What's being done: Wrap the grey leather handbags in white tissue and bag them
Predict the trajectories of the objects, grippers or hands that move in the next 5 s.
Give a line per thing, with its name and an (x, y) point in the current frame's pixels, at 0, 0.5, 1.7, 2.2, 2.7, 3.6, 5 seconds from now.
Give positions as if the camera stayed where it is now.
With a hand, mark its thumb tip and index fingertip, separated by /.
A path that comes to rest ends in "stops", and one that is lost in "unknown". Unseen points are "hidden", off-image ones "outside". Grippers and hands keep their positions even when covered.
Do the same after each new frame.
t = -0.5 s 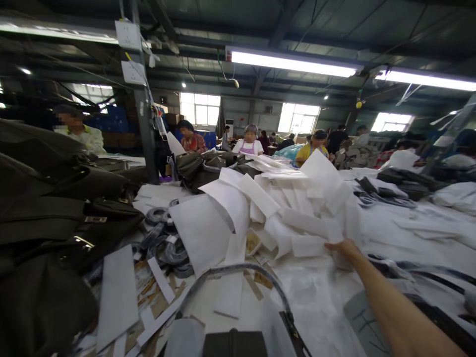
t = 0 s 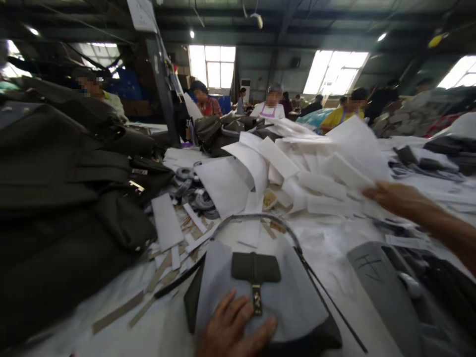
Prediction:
white rectangular foam pad: (350, 177) (258, 319) (265, 320) (264, 318) (264, 317) (259, 314) (264, 313)
left hand: (258, 336)/(274, 324) outside/(266, 342) outside/(260, 342) outside/(242, 354) (255, 337)/(268, 307) (261, 336)/(281, 316) (264, 335)/(284, 321)
right hand: (349, 197)/(357, 200) (257, 305)/(250, 302) (260, 305)/(269, 302) (254, 304)/(265, 304) (263, 303)/(266, 303) outside unknown

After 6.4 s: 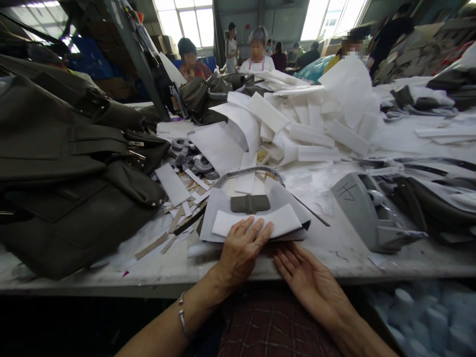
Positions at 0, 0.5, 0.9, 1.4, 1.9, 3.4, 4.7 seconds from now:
grey leather handbag with tissue cover: (251, 214) (251, 218) (244, 214) (243, 213) (241, 211) (243, 205) (243, 210)
white rectangular foam pad: (255, 224) (257, 231) (248, 226) (245, 224) (242, 222) (240, 211) (245, 217)
pale blue foam tube: (249, 247) (245, 254) (230, 250) (230, 233) stops
left hand: (260, 241)/(272, 226) (269, 251)/(278, 233) (262, 239)/(267, 226) (259, 240)/(265, 227) (255, 239)/(262, 228) (248, 223)/(259, 214) (255, 230)/(266, 217)
right hand: (293, 245)/(290, 242) (284, 231)/(282, 229) (274, 227)/(275, 231) (288, 226)/(277, 231) (268, 246)/(269, 260) (312, 176)/(314, 180) (265, 181)/(266, 183)

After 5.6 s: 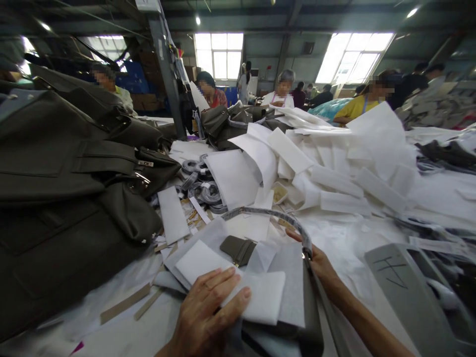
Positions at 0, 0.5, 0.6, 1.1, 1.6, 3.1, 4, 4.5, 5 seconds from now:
grey leather handbag with tissue cover: (238, 266) (242, 262) (246, 263) (262, 273) (270, 280) (265, 279) (269, 276) (273, 278) (272, 280)
white rectangular foam pad: (231, 282) (235, 272) (239, 272) (263, 284) (274, 295) (265, 294) (269, 295) (272, 297) (273, 301)
white tissue strip: (262, 256) (266, 255) (267, 255) (283, 269) (302, 281) (299, 282) (308, 290) (316, 300) (318, 307)
left hand: (229, 311)/(245, 295) (236, 301)/(252, 279) (240, 297)/(257, 278) (276, 312)/(291, 293) (290, 329)/(306, 304) (286, 333)/(302, 310) (305, 353)/(312, 324) outside/(318, 335) outside/(324, 342)

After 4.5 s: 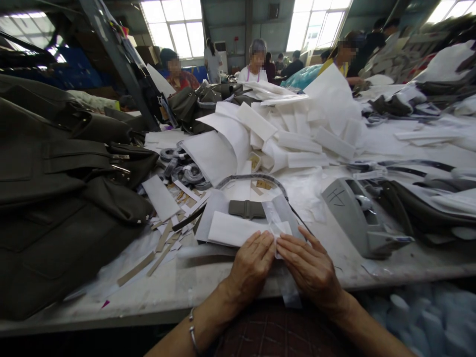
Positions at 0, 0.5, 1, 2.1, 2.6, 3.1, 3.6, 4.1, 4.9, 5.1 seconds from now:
left hand: (272, 257)/(279, 244) (272, 260)/(283, 247) (272, 258)/(284, 246) (285, 264)/(283, 248) (274, 252)/(283, 248) (275, 250)/(283, 246) (276, 250)/(283, 247) (282, 253)/(281, 253) (274, 245)/(280, 243) (282, 250)/(284, 241)
right hand: (287, 254)/(275, 250) (297, 273)/(289, 269) (297, 291)/(286, 290) (281, 254)/(273, 256) (263, 192)/(255, 173) (271, 216)/(266, 196) (290, 244)/(274, 239) (296, 254)/(281, 254) (275, 231)/(277, 236) (276, 228)/(280, 234)

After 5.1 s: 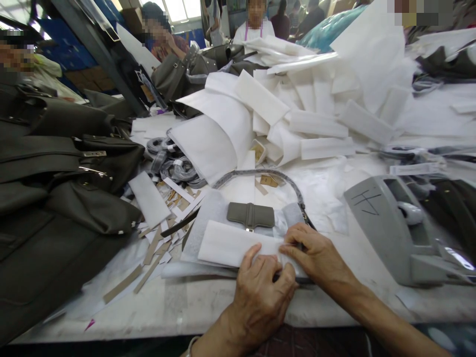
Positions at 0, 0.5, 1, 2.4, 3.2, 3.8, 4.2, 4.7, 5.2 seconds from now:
grey leather handbag with tissue cover: (250, 230) (249, 230) (249, 231) (249, 231) (249, 231) (247, 238) (246, 235) (260, 244) (262, 244)
white rectangular foam pad: (248, 248) (250, 251) (247, 252) (247, 252) (247, 252) (243, 254) (241, 257) (270, 271) (272, 269)
white tissue strip: (283, 241) (285, 240) (283, 241) (283, 241) (283, 241) (282, 239) (282, 236) (303, 251) (306, 251)
left hand: (291, 281)/(294, 269) (298, 293)/(296, 266) (295, 289)/(301, 270) (294, 287)/(297, 268) (292, 285)/(295, 267) (288, 288)/(292, 273) (207, 269)/(216, 250) (227, 294)/(237, 279) (228, 299)/(243, 282)
right hand: (283, 244)/(288, 252) (283, 233)/(290, 239) unknown

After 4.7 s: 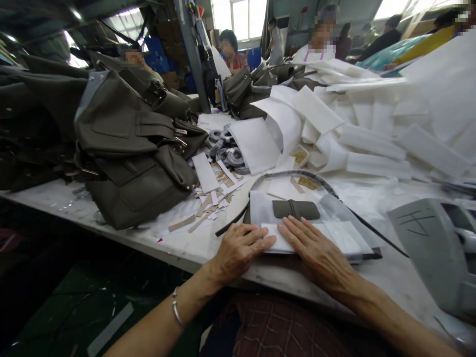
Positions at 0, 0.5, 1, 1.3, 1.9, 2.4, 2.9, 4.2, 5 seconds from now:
left hand: (264, 246)/(274, 239) (265, 249)/(278, 242) (279, 230)/(278, 215) (269, 208)/(266, 206) (258, 245)/(272, 233) (265, 250)/(275, 244) (263, 253)/(272, 242) (263, 253)/(271, 247) (262, 249)/(272, 246)
right hand: (301, 247)/(279, 227) (292, 245)/(277, 227) (289, 248)/(271, 231) (291, 248)/(267, 231) (287, 248)/(271, 231) (285, 247)/(272, 234) (286, 248)/(273, 235) (335, 222)/(325, 219) (397, 197)/(396, 187)

